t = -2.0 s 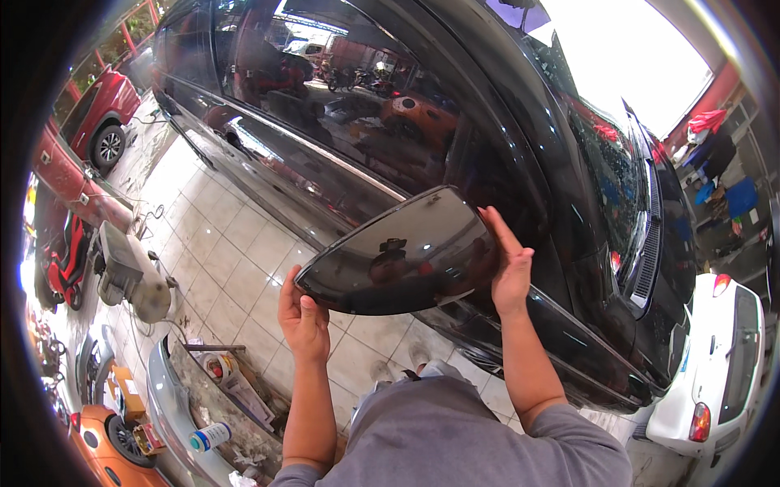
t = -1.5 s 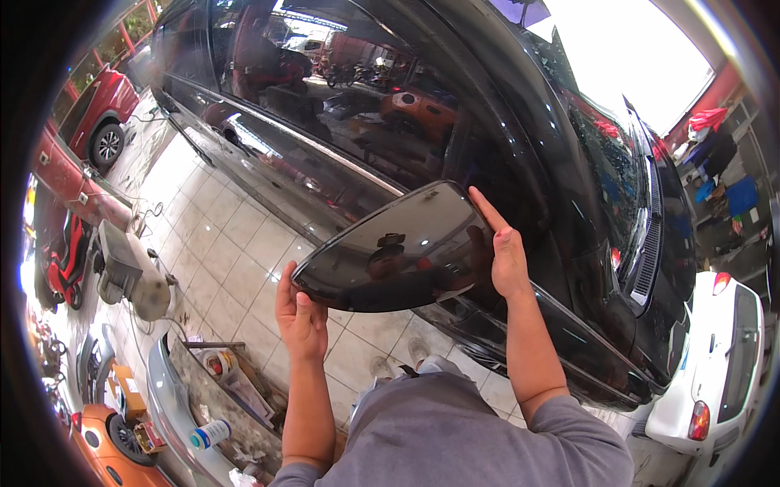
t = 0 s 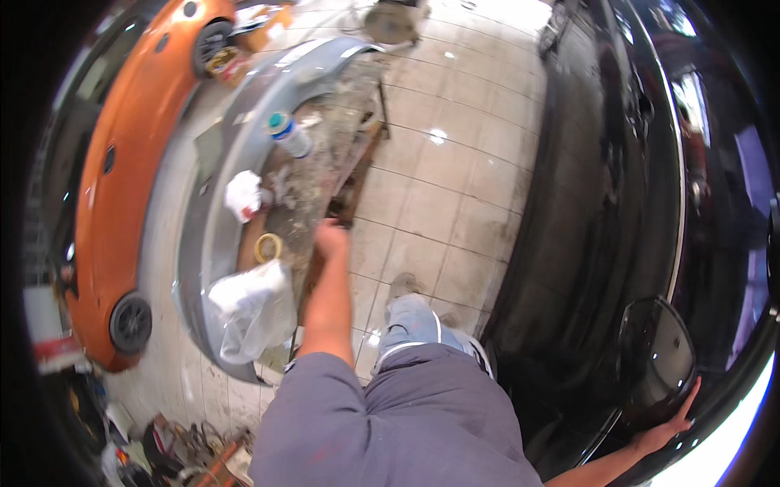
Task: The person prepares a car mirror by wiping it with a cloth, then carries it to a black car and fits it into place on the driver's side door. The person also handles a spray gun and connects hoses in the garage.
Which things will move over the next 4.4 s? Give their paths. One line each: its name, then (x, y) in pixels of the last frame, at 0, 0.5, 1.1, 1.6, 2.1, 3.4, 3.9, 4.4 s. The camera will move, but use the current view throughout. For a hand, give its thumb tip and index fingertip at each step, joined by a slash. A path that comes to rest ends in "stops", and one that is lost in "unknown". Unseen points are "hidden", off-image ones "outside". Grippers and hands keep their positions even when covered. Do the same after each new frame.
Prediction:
glossy black side mirror: (658, 359) (647, 353) (665, 365) (667, 367) (662, 363) (667, 399) (669, 399) (667, 380)
left hand: (336, 228)/(334, 221) (286, 239)/(273, 232) (668, 272)/(665, 273) (674, 251)/(649, 282) (659, 230)/(643, 272) (687, 382)/(691, 365) (681, 385)/(687, 370) (705, 345)/(686, 313)
right hand: (697, 425)/(698, 377) (693, 429)/(704, 376) (687, 421)/(696, 373) (690, 413)/(696, 373) (684, 429)/(690, 379) (675, 409)/(677, 375) (668, 433)/(664, 384) (671, 419)/(671, 371)

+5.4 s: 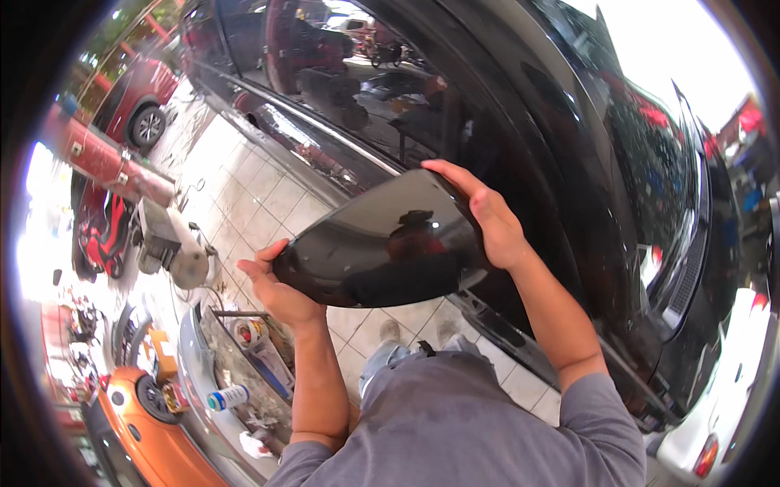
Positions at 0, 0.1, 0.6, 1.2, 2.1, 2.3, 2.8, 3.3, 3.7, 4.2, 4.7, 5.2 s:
glossy black side mirror: (384, 243) (380, 241) (382, 245) (358, 253) (332, 262) (325, 267) (325, 250) (331, 238) (314, 260) (337, 265) (338, 264) (329, 258)
left hand: (234, 268)/(278, 243) (238, 264)/(285, 243) (255, 286)/(286, 252) (314, 292)/(309, 243) (295, 284)/(310, 248) (282, 273)/(305, 247) (307, 281)/(322, 253) (305, 274)/(321, 252) (283, 269)/(302, 237) (322, 280)/(329, 247) (308, 271)/(319, 251) (284, 264)/(297, 255)
right hand: (483, 189)/(426, 167) (480, 186)/(429, 164) (528, 164)/(467, 151) (363, 301)/(387, 233) (312, 310)/(310, 236) (309, 310)/(308, 239) (256, 294)/(302, 246) (263, 270)/(295, 257) (256, 281)/(294, 229) (271, 261)/(281, 234) (297, 266)/(298, 259) (283, 243)/(289, 216)

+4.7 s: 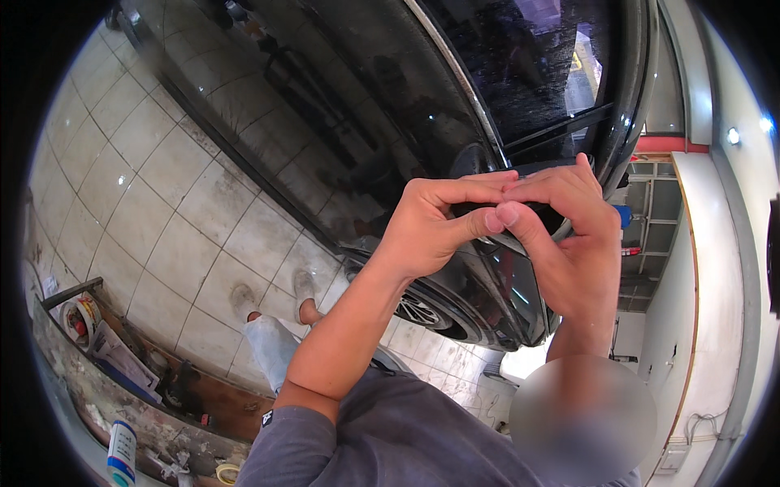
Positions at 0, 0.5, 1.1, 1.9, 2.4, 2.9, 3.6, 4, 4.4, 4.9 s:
glossy black side mirror: (530, 213) (540, 208) (551, 203) (520, 190) (520, 190) (520, 190) (520, 190) (558, 201) (596, 199) (618, 204)
left hand: (507, 217)/(514, 191) (519, 205)/(517, 193) (610, 130)/(518, 160) (245, 267)/(243, 258) (264, 297)/(258, 296) (328, 212)/(332, 226) (592, 145)/(568, 130) (609, 85)/(574, 118) (649, 123)/(604, 145) (587, 96)/(581, 114)
right hand: (507, 209)/(517, 199) (592, 192)/(590, 158) (625, 183)/(583, 138) (443, 295)/(451, 280) (388, 358)/(382, 357) (381, 356)/(381, 351) (379, 346)/(378, 338) (557, 296)/(557, 275) (609, 263)/(602, 208) (615, 268)/(619, 247)

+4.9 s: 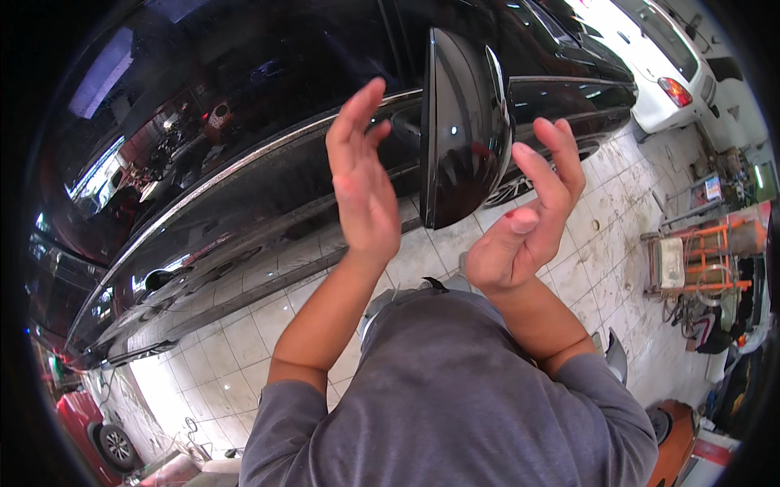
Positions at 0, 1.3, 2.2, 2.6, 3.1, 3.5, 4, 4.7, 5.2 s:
glossy black side mirror: (463, 128) (463, 129) (393, 116) (341, 92) hidden hidden hidden hidden hidden
metal spray gun with cup: hidden hidden hidden hidden (492, 454) (492, 454) (486, 443) (498, 470) (484, 479)
white cloth with red stain: (517, 467) (517, 467) (517, 467) (517, 467) (517, 467) (517, 467) (508, 459) outside outside
left hand: (332, 178)/(361, 88) (377, 112)/(422, 75) (365, 154)/(369, 107) (383, 338)/(380, 323) (512, 356)/(505, 352) (506, 401)/(508, 404) (498, 399)/(501, 406) (468, 430)/(464, 430) (465, 435)/(466, 435)
right hand: (513, 198)/(514, 139) (505, 209)/(551, 140) (425, 251)/(486, 209) (470, 373)/(464, 366) (500, 410)/(498, 409) (475, 453)/(484, 462) (472, 442)/(470, 443) (501, 457)/(498, 463) (490, 468)/(483, 473)

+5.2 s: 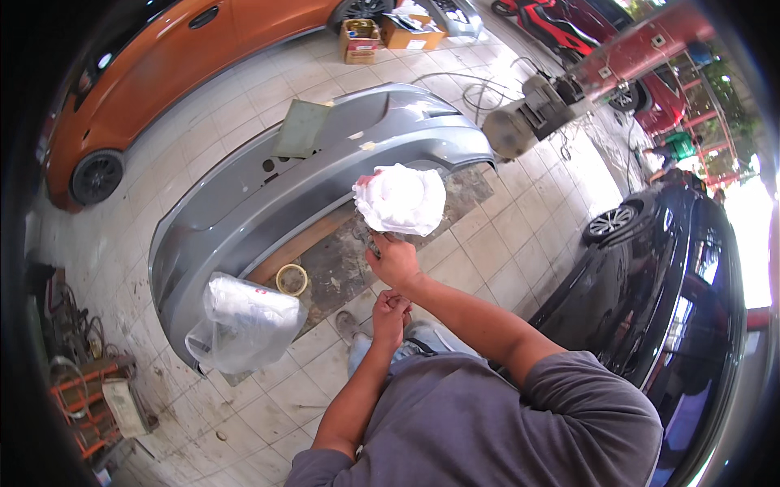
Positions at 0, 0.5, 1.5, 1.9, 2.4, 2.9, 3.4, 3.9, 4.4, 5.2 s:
metal spray gun with cup: (383, 241) (440, 225) (546, 197) (575, 184) (600, 178) (618, 161) (626, 160) (631, 159) (636, 146) (655, 133)
white cloth with red stain: (401, 200) (480, 197) (582, 187) (607, 178) (626, 179) (639, 164) (643, 158) (643, 154) (646, 143) (664, 130)
blue air hose with ball stopper: hidden hidden hidden hidden hidden hidden hidden (694, 62) (694, 62) (675, 85)
left hand: (404, 296)/(399, 292) (429, 289)/(422, 283) (527, 248)/(525, 252) (557, 227)/(552, 227) (573, 208)/(569, 208) (601, 183)/(599, 189) (613, 147)/(609, 150) (656, 107)/(656, 107) (693, 71)/(692, 64) (673, 93)/(671, 94)
right hand: (369, 250)/(374, 239) (426, 234)/(435, 221) (535, 202)/(538, 201) (565, 188)/(569, 190) (592, 182)/(593, 184) (611, 163)/(613, 165) (621, 161)/(623, 162) (627, 161)/(627, 159) (633, 148)/(633, 148) (652, 135)/(652, 133)

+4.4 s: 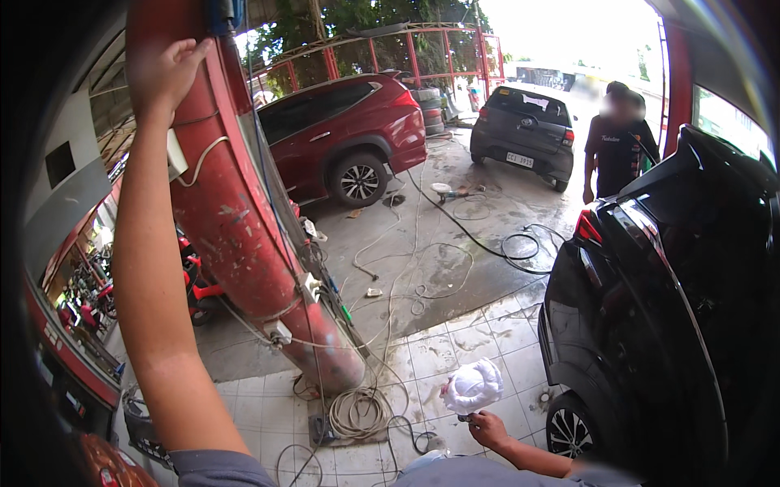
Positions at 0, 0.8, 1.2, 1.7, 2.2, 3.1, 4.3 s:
metal spray gun with cup: (470, 416) (443, 268) (417, 230) (413, 255) (391, 252) (419, 245) (421, 230)
white cloth with red stain: (473, 386) (444, 242) (422, 203) (402, 229) (382, 232) (424, 220) hidden
blue air hose with ball stopper: (229, 27) (302, 137) (343, 260) (375, 326) (360, 278) (397, 236) (392, 269)
left hand: (207, 45)/(189, 45) (328, 158)/(331, 166) (417, 309)/(414, 315) (439, 360)/(437, 360) (429, 356)/(421, 353) (426, 264)/(432, 272) (423, 273)/(430, 279)
right hand: (471, 425)/(470, 420) (447, 278)/(441, 270) (415, 243)/(412, 233) (403, 278)/(397, 259) (386, 267)/(383, 264) (411, 264)/(405, 249) (413, 250)/(403, 240)

